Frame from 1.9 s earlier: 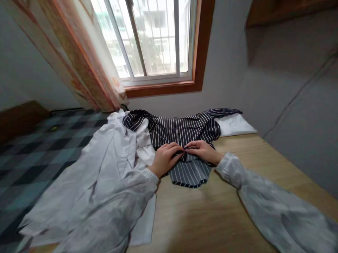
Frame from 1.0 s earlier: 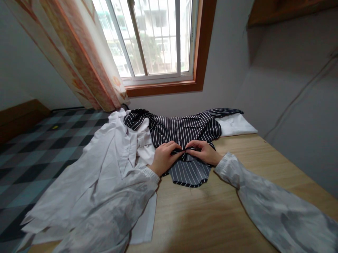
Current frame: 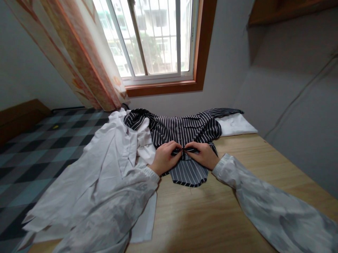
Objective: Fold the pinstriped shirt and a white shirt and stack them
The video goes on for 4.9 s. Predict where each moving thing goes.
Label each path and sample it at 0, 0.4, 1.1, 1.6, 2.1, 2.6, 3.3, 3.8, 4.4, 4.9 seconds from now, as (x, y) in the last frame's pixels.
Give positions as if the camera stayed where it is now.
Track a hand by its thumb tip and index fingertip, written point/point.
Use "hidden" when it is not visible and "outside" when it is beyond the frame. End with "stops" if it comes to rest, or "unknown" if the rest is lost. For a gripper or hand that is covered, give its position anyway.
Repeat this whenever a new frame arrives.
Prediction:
black pinstriped shirt: (184, 139) (184, 139) (184, 139) (183, 142) (184, 140) (180, 148) (179, 164) (171, 169) (175, 169) (175, 170)
left hand: (181, 151)/(182, 150) (185, 153)/(185, 152) (182, 152)/(182, 151) (177, 158)/(181, 157) (186, 161)/(181, 161) (178, 128)/(175, 139) (166, 163)/(172, 166) unknown
right hand: (186, 152)/(184, 149) (187, 151)/(186, 149) (187, 154)/(184, 150) (205, 128)/(204, 126) (209, 123)/(210, 122) (190, 156)/(186, 157) (194, 138)/(184, 130) (190, 130)/(190, 133) (192, 122)/(190, 131) (189, 137)/(193, 134)

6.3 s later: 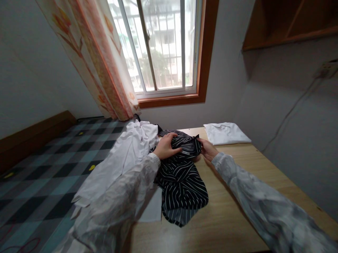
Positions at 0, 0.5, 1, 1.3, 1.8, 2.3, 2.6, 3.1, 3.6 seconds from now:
left hand: (181, 148)/(179, 137) (191, 136)/(191, 138) (188, 134)/(188, 137) (187, 131)/(186, 134) (183, 127)/(184, 134) (182, 135)/(179, 136) (175, 160)/(177, 150) (163, 136)/(166, 139) (161, 132)/(162, 137)
right hand: (194, 138)/(193, 140) (192, 143)/(196, 144) (198, 146)/(197, 142) (195, 145)/(193, 144) (196, 151)/(196, 147) (198, 149)/(199, 141) (198, 148)/(192, 136) (197, 135)/(196, 136) (203, 161)/(202, 155)

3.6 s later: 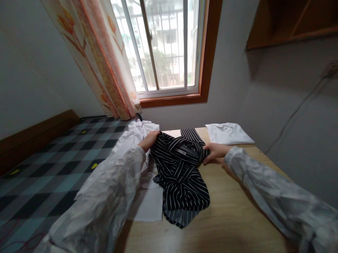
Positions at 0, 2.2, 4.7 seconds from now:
black pinstriped shirt: (182, 173) (198, 168) (198, 164)
left hand: (162, 132)/(163, 137) (169, 144)/(163, 141) unknown

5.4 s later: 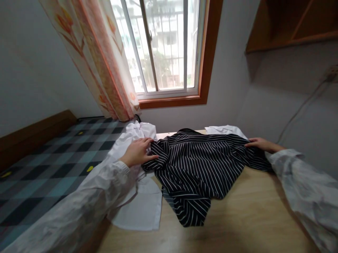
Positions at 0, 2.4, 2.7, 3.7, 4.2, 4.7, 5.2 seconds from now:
black pinstriped shirt: (196, 167) (192, 167) (190, 168) (189, 168) (189, 169) (188, 160) (191, 156)
left hand: (156, 155)/(155, 141) (120, 134)/(111, 136) (170, 132)/(164, 135) (170, 133)/(171, 128) (177, 159)/(175, 148) (177, 150)/(178, 143) (165, 177)/(174, 174)
right hand: (244, 146)/(244, 145) (246, 140)/(246, 138) (205, 133)/(207, 135) (202, 128)/(200, 122) (203, 159)/(198, 149) (198, 148)/(196, 142) (214, 178)/(211, 171)

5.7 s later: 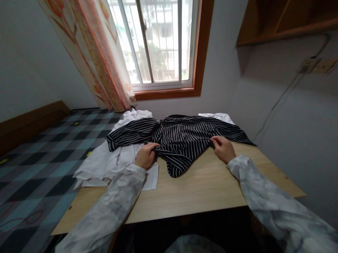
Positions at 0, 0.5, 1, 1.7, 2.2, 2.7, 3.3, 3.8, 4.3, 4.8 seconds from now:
black pinstriped shirt: (184, 140) (185, 141) (185, 136) (185, 138) (185, 135) (183, 134) (185, 134) (185, 144) (184, 146) (183, 149)
left hand: (153, 151)/(161, 146) (167, 163)/(175, 154) (162, 148)/(162, 150) (162, 148)/(164, 148) (161, 144)/(160, 147) (158, 142)/(158, 144) (154, 150)/(155, 150) (153, 141)/(151, 144) (135, 131)/(130, 130) (125, 120)/(122, 122)
right hand: (212, 139)/(210, 141) (209, 147)/(210, 143) (198, 151)/(197, 147) (215, 137)/(217, 138) (189, 161)/(191, 150) unknown

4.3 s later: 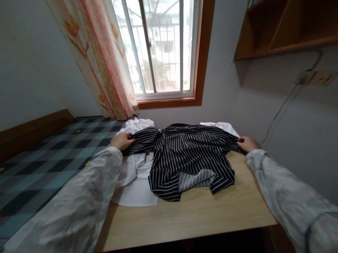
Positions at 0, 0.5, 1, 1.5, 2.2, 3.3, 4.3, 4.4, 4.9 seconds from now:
black pinstriped shirt: (187, 155) (186, 159) (185, 160) (184, 164) (186, 160) (187, 155) stops
left hand: (138, 140)/(133, 139) (128, 129)/(125, 131) (159, 132)/(154, 129) (163, 138)/(158, 136) (157, 118)/(156, 118) (162, 139)/(163, 141) (172, 160)/(172, 153) (172, 160)/(172, 153) (171, 161)/(171, 157)
right hand: (236, 142)/(236, 142) (248, 131)/(248, 132) (210, 134)/(211, 130) (203, 134)/(204, 134) (207, 116)/(205, 115) unknown

